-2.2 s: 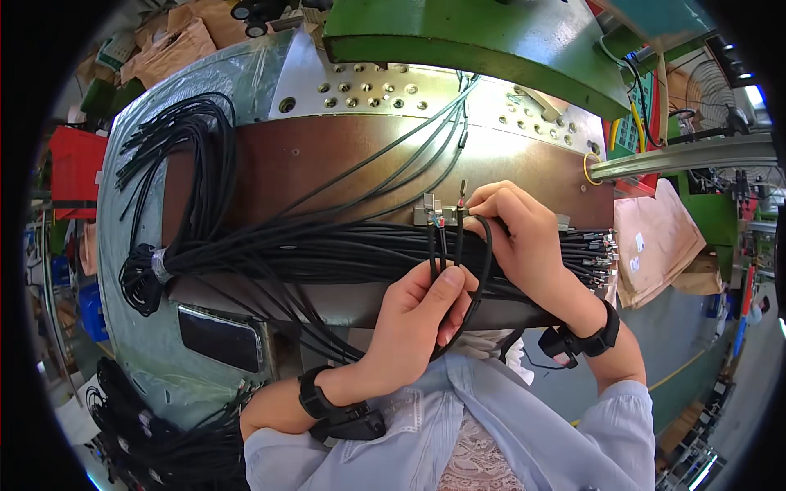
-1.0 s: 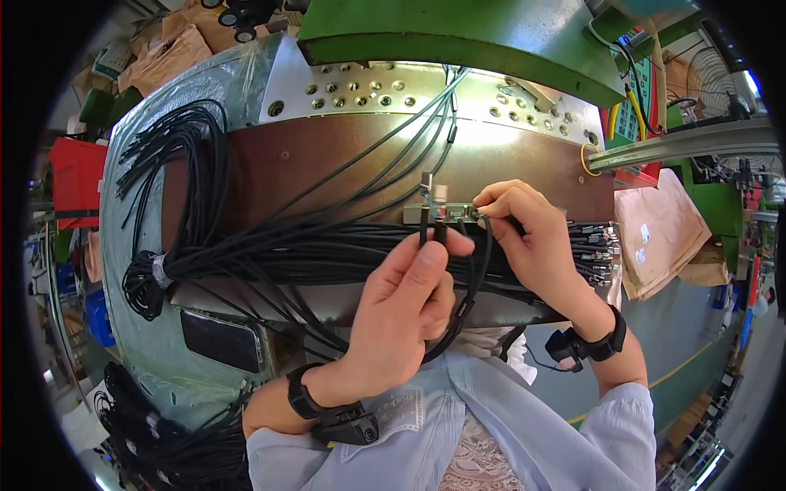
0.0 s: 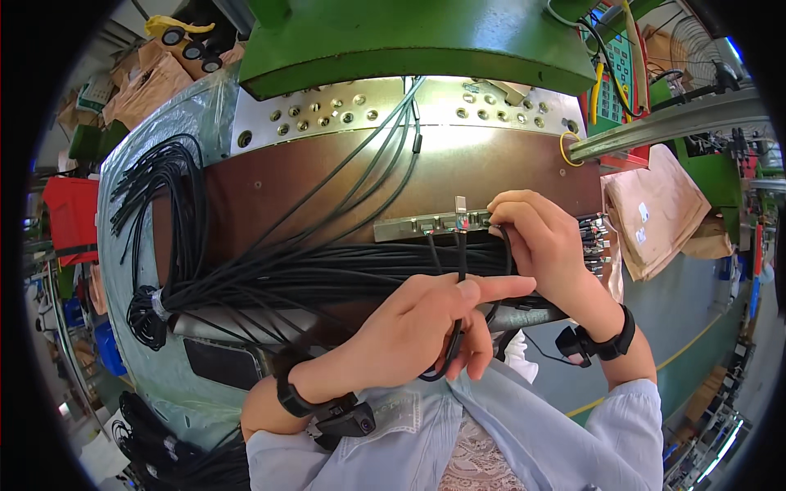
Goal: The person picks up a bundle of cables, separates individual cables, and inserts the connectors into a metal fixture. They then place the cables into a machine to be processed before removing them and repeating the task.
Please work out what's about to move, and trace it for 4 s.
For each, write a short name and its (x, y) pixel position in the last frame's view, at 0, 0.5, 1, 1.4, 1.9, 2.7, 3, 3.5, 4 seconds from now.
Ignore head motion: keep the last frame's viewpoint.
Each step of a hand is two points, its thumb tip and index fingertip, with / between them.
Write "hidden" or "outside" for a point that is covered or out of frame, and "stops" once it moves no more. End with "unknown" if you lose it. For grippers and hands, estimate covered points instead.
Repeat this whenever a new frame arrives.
slotted metal fixture bar: (452, 222) (450, 222) (450, 223) (455, 223) (463, 223) (463, 223) (463, 223) (389, 27) hidden
slotted metal fixture bar: hidden hidden hidden hidden (411, 27) (389, 77) (415, 148) (431, 149) (431, 149)
bunch of four black cables: (375, 166) (375, 166) (375, 166) (375, 166) (422, 120) (153, 224) (108, 260) hidden hidden
bunch of four black cables: (464, 295) (461, 296) (466, 298) (481, 296) (481, 296) (481, 296) (481, 296) (397, 145) (397, 131)
black plastic comb-shaped runner: hidden hidden hidden hidden hidden (413, 93) (429, 163) (442, 174) (442, 174)
left hand: (469, 277)/(513, 287) (472, 266)/(516, 285) (479, 258)/(522, 282) (432, 282)/(442, 267) (424, 55)/(452, 82) (147, 291)/(177, 342) (71, 271)/(86, 270) (407, 71)/(426, 104) (366, 32)/(366, 35)
right hand: (504, 225)/(503, 219) (498, 230)/(499, 221) (506, 226)/(503, 209) (517, 227)/(518, 219) (481, 50)/(490, 57) (439, 103)/(442, 101) (460, 178)/(451, 139) (434, 29)/(419, 16) (455, 35)/(442, 19)

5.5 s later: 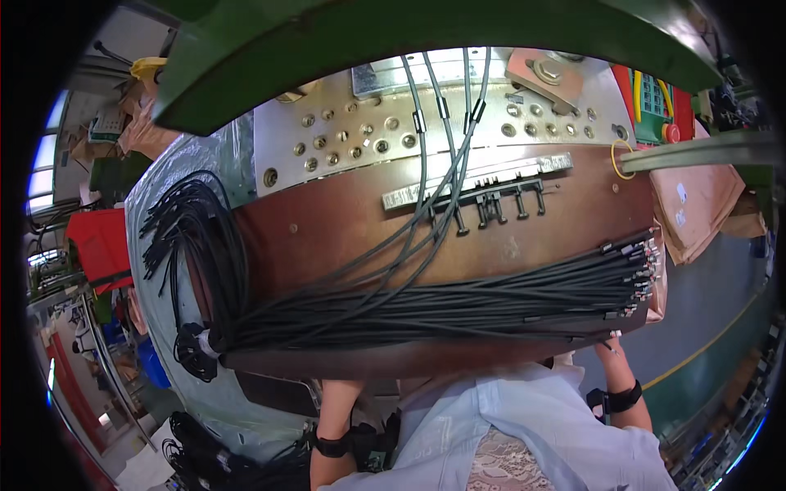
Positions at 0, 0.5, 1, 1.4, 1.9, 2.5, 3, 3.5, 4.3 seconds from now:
slotted metal fixture bar: (479, 179) (479, 179) (479, 179) (479, 179) (518, 174) (536, 260) (530, 251) stops
large bundle of black cables: (393, 315) (393, 315) (393, 315) (418, 302) (396, 300) stops
bunch of four black cables: hidden hidden hidden hidden hidden (511, 312) (493, 313) (511, 314) (529, 314)
left hand: (366, 354)/(358, 347) (386, 360)/(375, 349) (491, 345)/(491, 254) (384, 293)/(376, 276) (589, 327)/(600, 293) (507, 304)/(538, 309) (483, 308)/(525, 322) (491, 300)/(531, 300) (541, 306)/(554, 303)
right hand: (585, 296)/(592, 277) (599, 283)/(602, 267) (512, 207)/(520, 190) (592, 216)/(595, 166) (523, 179)/(512, 160) (552, 284)/(554, 270) (523, 264)/(512, 257) (545, 271)/(540, 255) (572, 242)/(571, 233)

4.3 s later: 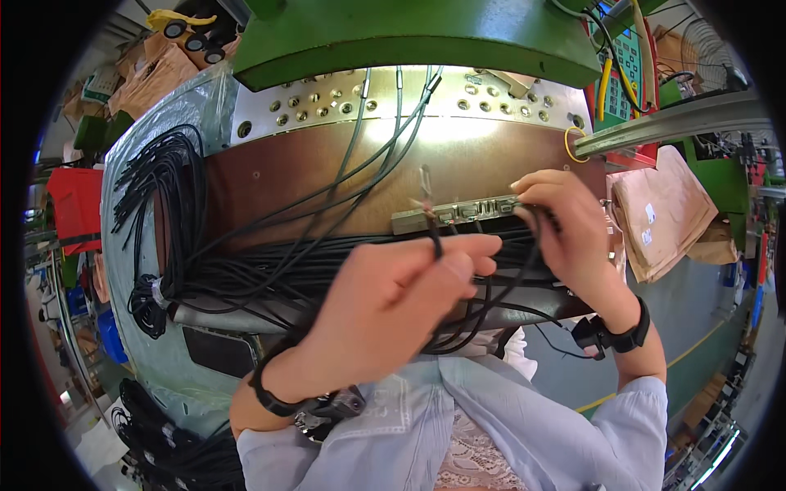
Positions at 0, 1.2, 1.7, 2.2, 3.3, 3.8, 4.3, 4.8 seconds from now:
slotted metal fixture bar: hidden hidden hidden hidden (424, 22) (455, 120) stops
bunch of four black cables: (393, 137) (393, 137) (379, 136) (396, 139) (386, 140) (102, 249) hidden hidden
bunch of four black cables: (473, 280) (500, 281) (500, 281) (500, 281) (500, 281) (500, 281) (405, 124) (412, 105)
black plastic comb-shaped runner: hidden hidden hidden hidden (427, 33) (459, 131) stops
left hand: (477, 246)/(495, 257) (338, 125)/(344, 110) (398, 116)/(409, 141) (439, 143)/(425, 154) (402, 104)/(440, 147) (79, 262)/(103, 260) (407, 42)/(433, 67) (381, 29)/(396, 18)
right hand: (520, 212)/(517, 198) (535, 213)/(535, 206) (496, 134)/(489, 151) (471, 133)/(480, 161) (456, 38)/(462, 50) (485, 190)/(473, 155) (437, 26)/(423, 7) (471, 44)/(460, 24)

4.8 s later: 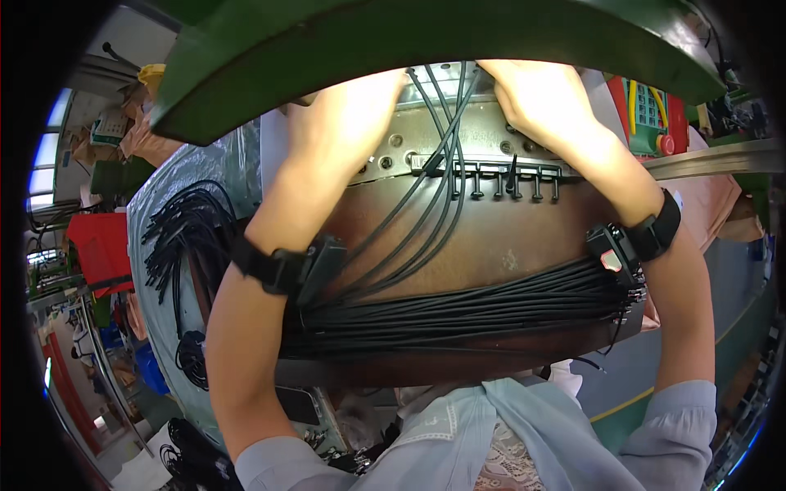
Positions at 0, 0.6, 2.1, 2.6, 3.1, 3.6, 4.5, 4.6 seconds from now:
large bundle of black cables: (399, 322) (399, 322) (399, 322) (399, 322) (399, 322) (399, 322) (426, 288) (430, 289)
left hand: (406, 67)/(418, 51) (370, 124)/(358, 52) (376, 369)/(375, 359) (366, 367)/(362, 356) (355, 356)/(354, 349) (445, 451)/(454, 392) (301, 300)/(299, 287) (300, 302)/(298, 290)
right hand: (498, 69)/(484, 48) (540, 103)/(529, 61) (536, 59)/(528, 51) (634, 301)/(642, 280) (577, 311)/(579, 298) (672, 242)/(671, 221) (581, 361)/(600, 333) (582, 351)/(605, 318)

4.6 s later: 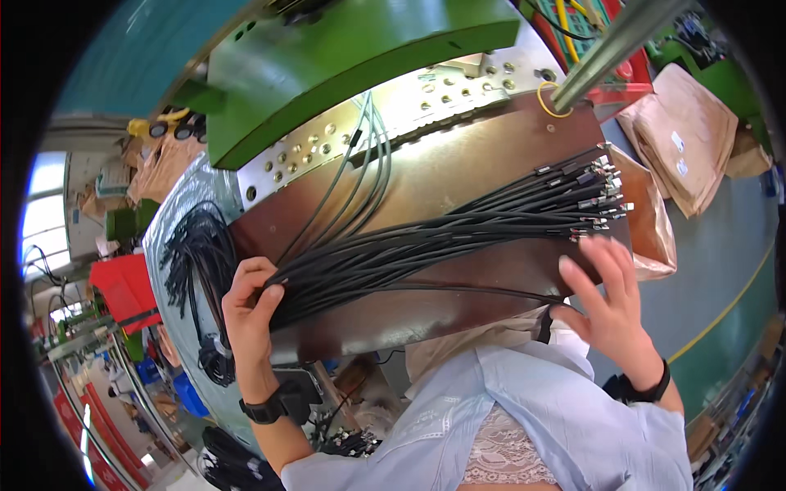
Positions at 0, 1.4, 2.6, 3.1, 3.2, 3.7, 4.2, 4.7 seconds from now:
slotted metal fixture bar: (432, 128) (431, 201) (433, 201) (435, 198) (430, 200) (439, 197) (453, 188) (429, 194)
large bundle of black cables: (387, 252) (348, 279) stops
bunch of four black cables: hidden (445, 271) (409, 295) (452, 271) (463, 274) (465, 261) (480, 261) (480, 261)
left hand: (281, 282)/(280, 273) (429, 264)/(456, 257) (312, 325)/(349, 290) (453, 306)/(509, 301) (451, 306)/(505, 299) (453, 280)/(516, 282) (426, 219)/(422, 192) (421, 213)/(411, 196)
right hand: (569, 298)/(578, 254) (459, 232)/(433, 213) (455, 201)/(455, 188) (462, 188)/(449, 179) (468, 187)/(452, 183) (484, 183)/(468, 169) (507, 170)/(499, 164) (484, 191)/(484, 177)

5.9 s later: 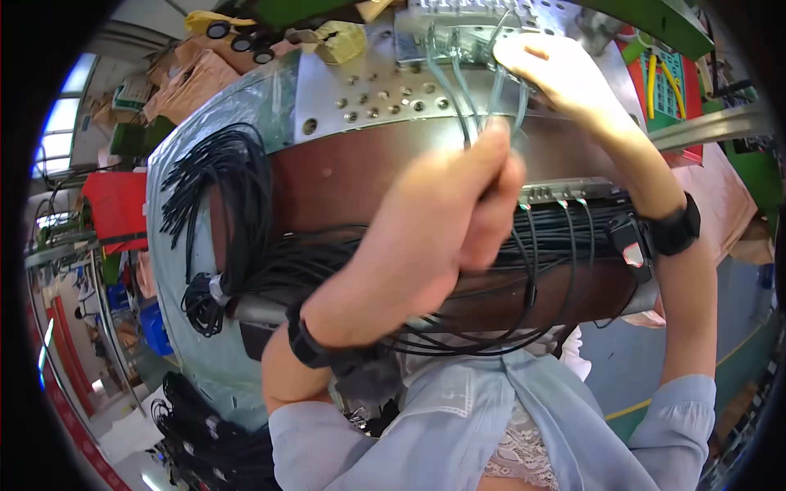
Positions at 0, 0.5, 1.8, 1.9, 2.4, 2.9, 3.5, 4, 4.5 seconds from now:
slotted metal fixture bar: (473, 39) (487, 126) (504, 130) stops
large bundle of black cables: (344, 255) (344, 255) (344, 255) (344, 255) (344, 255) (344, 255) (344, 255) (344, 255) (421, 227)
bunch of four black cables: (489, 141) (174, 229) hidden hidden hidden hidden hidden hidden hidden
bunch of four black cables: (559, 264) (559, 264) (486, 105) (481, 118) stops
black plastic comb-shaped runner: hidden (497, 137) (509, 140) (509, 140) (509, 140) (509, 140) (509, 140) (533, 171) hidden
left hand: (454, 118)/(495, 190) (147, 232)/(178, 238) (435, 36)/(459, 21) (438, 39)/(459, 20) (401, 164)/(398, 98) (368, 333)/(363, 327) (406, 360)/(402, 336) (385, 302)/(363, 213) (310, 238)/(307, 220)
right hand: (499, 58)/(505, 69) (532, 151)/(519, 118) (527, 44)/(502, 20) (523, 53)/(510, 28) (633, 126)/(631, 83) (591, 315)/(598, 298) (607, 325)/(608, 310) (566, 163)/(549, 136) (594, 178)/(586, 136)

